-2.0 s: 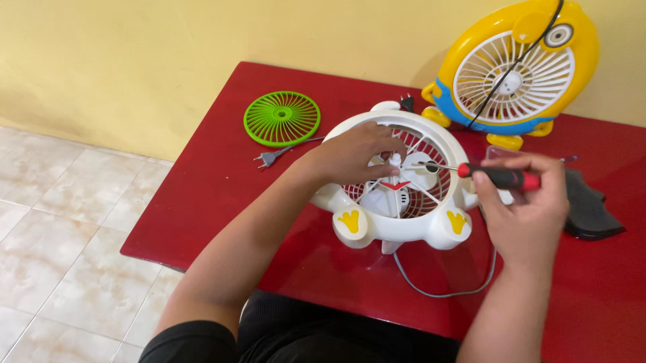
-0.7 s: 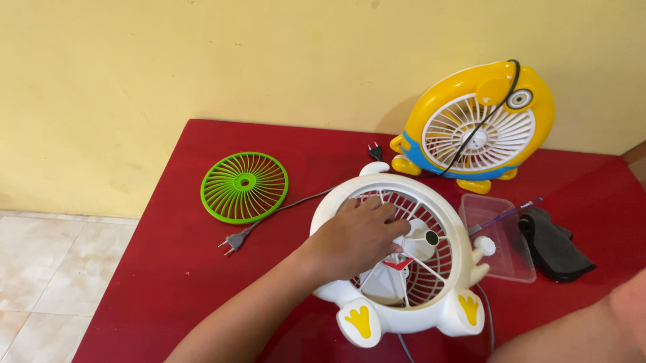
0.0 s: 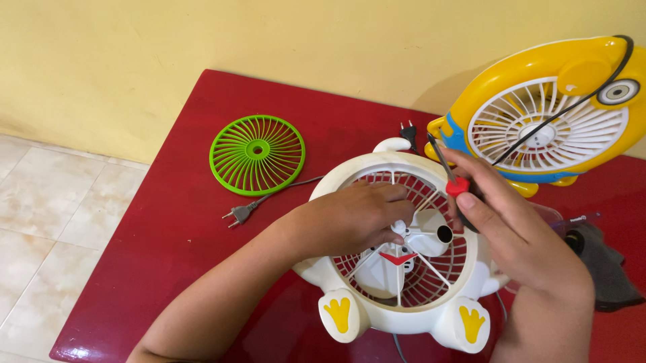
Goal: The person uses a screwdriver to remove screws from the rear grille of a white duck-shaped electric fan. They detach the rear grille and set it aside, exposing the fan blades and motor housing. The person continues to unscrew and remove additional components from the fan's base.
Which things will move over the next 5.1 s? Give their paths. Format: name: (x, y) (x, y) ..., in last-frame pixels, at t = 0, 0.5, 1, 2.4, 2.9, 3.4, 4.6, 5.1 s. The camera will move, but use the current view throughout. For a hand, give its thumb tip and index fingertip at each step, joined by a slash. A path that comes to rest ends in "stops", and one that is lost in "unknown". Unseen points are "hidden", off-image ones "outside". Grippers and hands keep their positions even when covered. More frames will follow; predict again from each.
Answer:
red and black screwdriver: (457, 187) (476, 193) (498, 189) (583, 214) (577, 222) (582, 227) (578, 215) (577, 213)
small white plastic connector: (400, 229) (408, 215) (408, 204) (571, 213) (556, 227) stops
left hand: (396, 247)/(399, 225) (410, 238)/(413, 210) (413, 220)/(410, 204) (558, 225)/(579, 214) (558, 232)/(577, 226) (545, 231)/(588, 226) (543, 244)/(595, 229) (542, 244)/(593, 228)
right hand: (462, 199)/(448, 156) (477, 213)/(482, 186) (510, 211)/(517, 178) (583, 231)/(573, 222) (556, 233)/(560, 223) (557, 236)/(568, 225) (561, 231)/(571, 217) (562, 234)/(570, 221)

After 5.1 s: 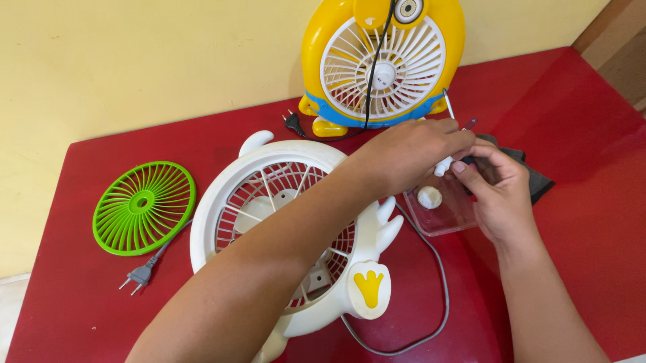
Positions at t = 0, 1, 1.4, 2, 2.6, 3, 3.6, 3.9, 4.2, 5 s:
red and black screwdriver: (459, 141) (463, 150) (463, 173) (458, 174) (456, 174) (454, 171) (452, 172) (452, 172) (451, 169) (459, 167)
small white plastic connector: (443, 165) (443, 160) (427, 121) (429, 121) (428, 121) (429, 122) (426, 122) (425, 122) (429, 123) (438, 118)
left hand: (439, 183)/(468, 149) (441, 160)/(462, 139) (416, 127)/(439, 99) (417, 122)/(443, 97) (417, 120)/(439, 98) (432, 134)/(436, 103) (423, 123)/(430, 96) (429, 140)/(431, 100) (423, 116)/(431, 101) (440, 130)/(447, 100)
right hand: (456, 166)/(457, 151) (463, 161)/(460, 146) (471, 186)/(463, 154) (464, 188)/(459, 157) (460, 187)/(457, 157) (459, 186)/(456, 153) (457, 186)/(454, 155) (456, 186)/(454, 154) (453, 177)/(448, 156) (464, 165)/(454, 153)

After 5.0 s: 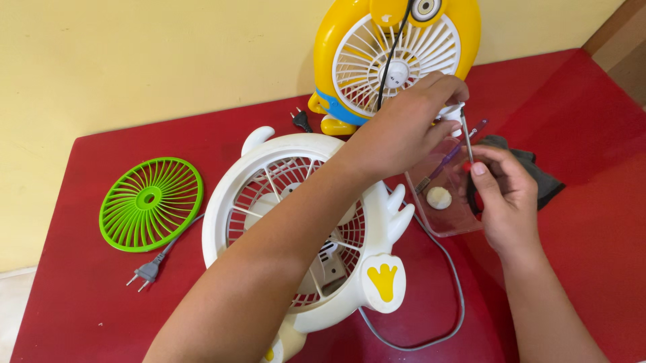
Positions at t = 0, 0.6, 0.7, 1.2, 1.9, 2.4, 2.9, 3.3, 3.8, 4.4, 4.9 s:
red and black screwdriver: (471, 165) (466, 167) (468, 165) (468, 163) (474, 170) (485, 167) (494, 169) (484, 170) (479, 172) stops
small white plastic connector: (452, 116) (458, 112) (458, 110) (461, 110) (461, 112) (461, 111) (463, 130) (465, 131) (475, 108) (479, 118) (476, 117)
left hand: (454, 128)/(462, 98) (461, 120)/(470, 96) (462, 118)/(469, 94) (463, 119)/(469, 98) (464, 122)/(471, 104) (461, 119)/(469, 102) (467, 146)/(470, 125) (470, 146)/(458, 121) (468, 120)/(467, 99) (461, 121)/(472, 101) (459, 122)/(463, 107)
right hand: (477, 164)/(466, 151) (471, 174)/(461, 163) (471, 173)/(460, 162) (470, 167)/(455, 163) (466, 171)/(468, 169) (478, 171)/(482, 166) (476, 170)/(480, 162) (485, 178)/(471, 168) (481, 178)/(464, 172) (480, 176)/(463, 170) (488, 173)/(460, 169)

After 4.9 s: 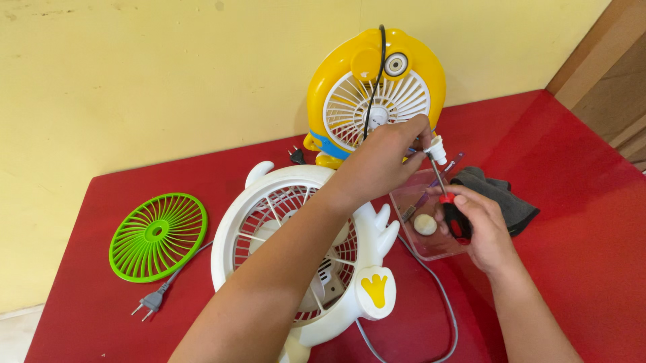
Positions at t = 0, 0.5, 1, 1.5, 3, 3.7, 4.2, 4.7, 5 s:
red and black screwdriver: (446, 198) (449, 196) (452, 191) (455, 189) (456, 194) (474, 196) (475, 198) (476, 196) (466, 199)
small white plastic connector: (437, 150) (435, 155) (435, 152) (437, 149) (432, 145) (442, 183) (442, 184) (439, 184) (437, 187)
left hand: (424, 154)/(426, 142) (422, 160)/(445, 139) (427, 159)/(441, 140) (432, 156)/(438, 135) (432, 150)/(443, 136) (437, 185)/(443, 175) (436, 189)/(439, 179) (435, 190)/(436, 181) (431, 191)/(430, 182)
right hand: (457, 197)/(434, 194) (457, 198)/(441, 200) (455, 195)/(441, 192) (459, 192)/(442, 194) (452, 198)/(450, 193) (452, 185)/(447, 185) (452, 186)/(451, 181) (452, 184)/(451, 180) (442, 191)/(442, 179)

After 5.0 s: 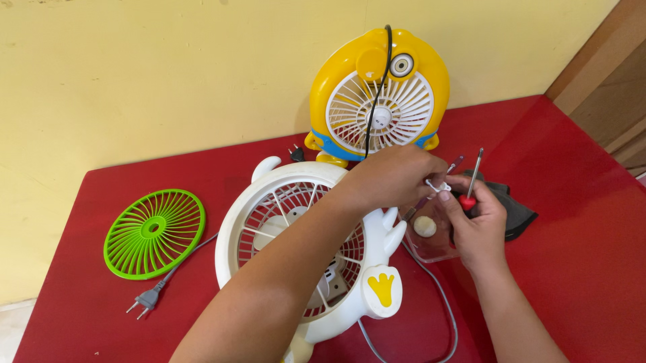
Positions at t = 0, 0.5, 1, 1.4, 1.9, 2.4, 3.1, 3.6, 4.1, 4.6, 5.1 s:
red and black screwdriver: (467, 202) (461, 212) (457, 212) (447, 205) (425, 207) (413, 199) (230, 213) (206, 265) (338, 228) (336, 259) (303, 308)
white duck-shaped fan: (303, 252) (303, 252) (303, 252) (303, 252) (305, 271) (271, 293) (182, 297) (120, 334) (188, 271) (254, 239) (267, 234)
small white plastic connector: (440, 189) (439, 222) (448, 218) stops
left hand: (433, 193)/(432, 184) (431, 186)/(429, 180) (445, 170)/(432, 169) (407, 144)/(391, 140) (265, 251)/(258, 225) (260, 256)/(256, 230) (270, 263)/(252, 220) (126, 252)/(128, 197) (142, 227)/(143, 193) (206, 226)/(193, 211) (206, 236)/(197, 222)
right hand: (444, 193)/(444, 181) (440, 212)/(452, 213) (440, 211)/(448, 205) (442, 212)/(440, 181) (415, 211)/(408, 207) (397, 207)/(390, 197) (195, 229)/(188, 180) (185, 280)/(160, 228) (315, 230)/(312, 207) (317, 287)/(324, 259) (287, 317)/(295, 308)

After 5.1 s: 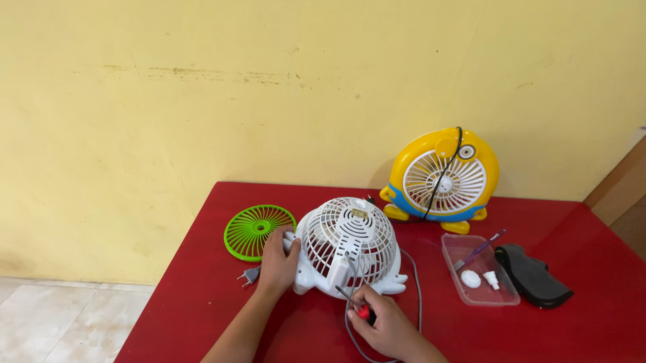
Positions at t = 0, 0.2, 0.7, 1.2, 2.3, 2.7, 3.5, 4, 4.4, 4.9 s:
red and black screwdriver: (363, 312) (357, 317) (351, 319) (357, 304) (408, 269) (396, 267) (399, 284) (393, 288) (386, 281) (378, 283)
left hand: (298, 240)/(291, 229) (299, 243)/(293, 232) (297, 238)/(293, 230) (347, 280)/(342, 249) (349, 304)/(353, 284) (363, 315)/(366, 291) (342, 302)/(355, 289) (342, 304)/(357, 288) (342, 307)/(360, 289) (347, 310)/(359, 295)
right hand: (349, 316)/(357, 310) (342, 321)/(350, 312) (340, 326)/(348, 313) (346, 314)/(360, 302) (408, 283)/(403, 261) (404, 279)/(403, 263) (409, 280)/(430, 259) (397, 284)/(415, 261) (376, 283)/(390, 256) (367, 264)/(394, 263)

